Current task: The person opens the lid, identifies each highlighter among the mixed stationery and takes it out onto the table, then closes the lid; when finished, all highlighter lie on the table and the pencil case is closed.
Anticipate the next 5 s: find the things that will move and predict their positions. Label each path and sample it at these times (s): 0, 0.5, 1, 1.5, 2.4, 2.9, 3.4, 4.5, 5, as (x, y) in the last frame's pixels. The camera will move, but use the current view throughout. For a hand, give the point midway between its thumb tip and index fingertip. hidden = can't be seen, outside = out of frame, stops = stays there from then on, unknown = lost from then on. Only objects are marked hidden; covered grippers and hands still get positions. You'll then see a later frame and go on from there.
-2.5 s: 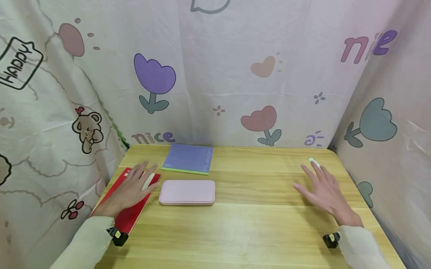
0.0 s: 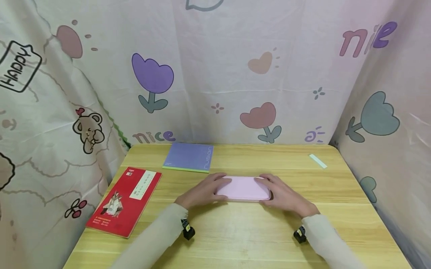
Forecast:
pink pencil case: (242, 188) (263, 187) (272, 184) (274, 181) (274, 181) (274, 181) (275, 181) (274, 175) (273, 175)
left hand: (226, 191) (246, 188) (255, 185) (258, 182) (259, 184) (259, 183) (259, 178) (245, 169) (247, 173)
right hand: (255, 192) (274, 191) (284, 188) (286, 185) (282, 184) (282, 184) (290, 178) (291, 171) (292, 169)

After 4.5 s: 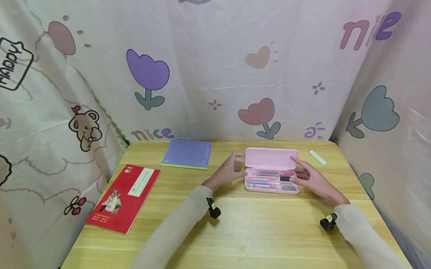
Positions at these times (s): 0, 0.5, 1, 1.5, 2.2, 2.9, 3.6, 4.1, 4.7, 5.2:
orange highlighter: hidden hidden hidden hidden hidden (263, 172) (250, 171) (218, 171) (204, 178) (205, 179)
left hand: (243, 166) (245, 170) (245, 170) (248, 178) (249, 178) (248, 178) (235, 171) (204, 173) (190, 180) (192, 181)
right hand: (289, 168) (291, 167) (283, 174) (280, 180) (281, 182) unknown

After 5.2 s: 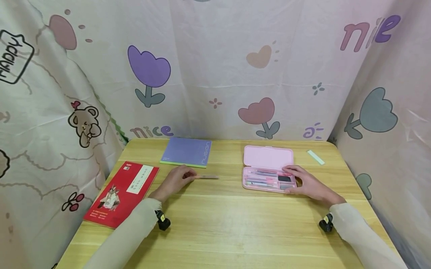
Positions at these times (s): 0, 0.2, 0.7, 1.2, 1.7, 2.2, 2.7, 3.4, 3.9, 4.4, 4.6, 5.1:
purple highlighter: (264, 173) (264, 173) (264, 173) (264, 173) (264, 173) (264, 173) (263, 174) (260, 171) (235, 170) (212, 181) (206, 184) (203, 185)
left hand: (191, 179) (191, 179) (191, 179) (197, 172) (229, 170) (247, 172) (247, 174) (246, 171) (221, 170) (197, 182) (191, 184) (188, 186)

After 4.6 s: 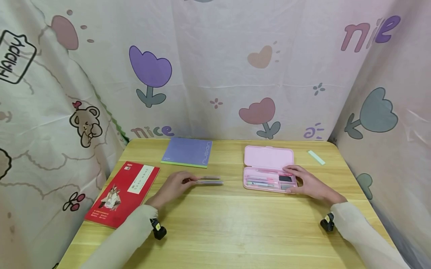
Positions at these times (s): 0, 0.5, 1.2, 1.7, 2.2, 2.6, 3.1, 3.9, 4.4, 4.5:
pink and white highlighter: (263, 177) (263, 177) (263, 177) (263, 177) (263, 177) (263, 177) (265, 176) (257, 171) (224, 175) (217, 177)
left hand: (192, 184) (189, 186) (189, 186) (201, 178) (236, 178) (248, 177) (249, 179) (243, 172) (210, 177) (204, 179)

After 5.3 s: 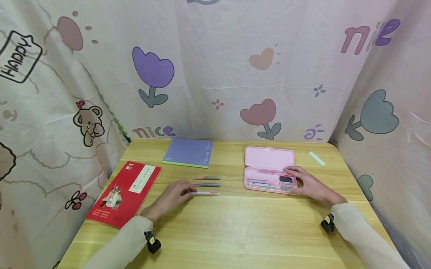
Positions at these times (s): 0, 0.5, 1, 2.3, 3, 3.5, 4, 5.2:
peach highlighter: hidden hidden hidden hidden (266, 186) (267, 187) (266, 186) (247, 177)
left hand: (191, 196) (191, 195) (191, 196) (234, 176) (248, 186) (250, 185) (250, 188) (232, 177)

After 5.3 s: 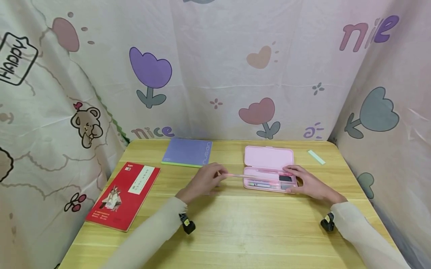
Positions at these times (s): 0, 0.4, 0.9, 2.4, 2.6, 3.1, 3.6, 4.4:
peach highlighter: (238, 176) (210, 184) (203, 200) (203, 203) stops
left hand: (223, 178) (195, 188) (185, 203) (186, 206) (186, 206) (186, 206) (188, 199) (233, 177)

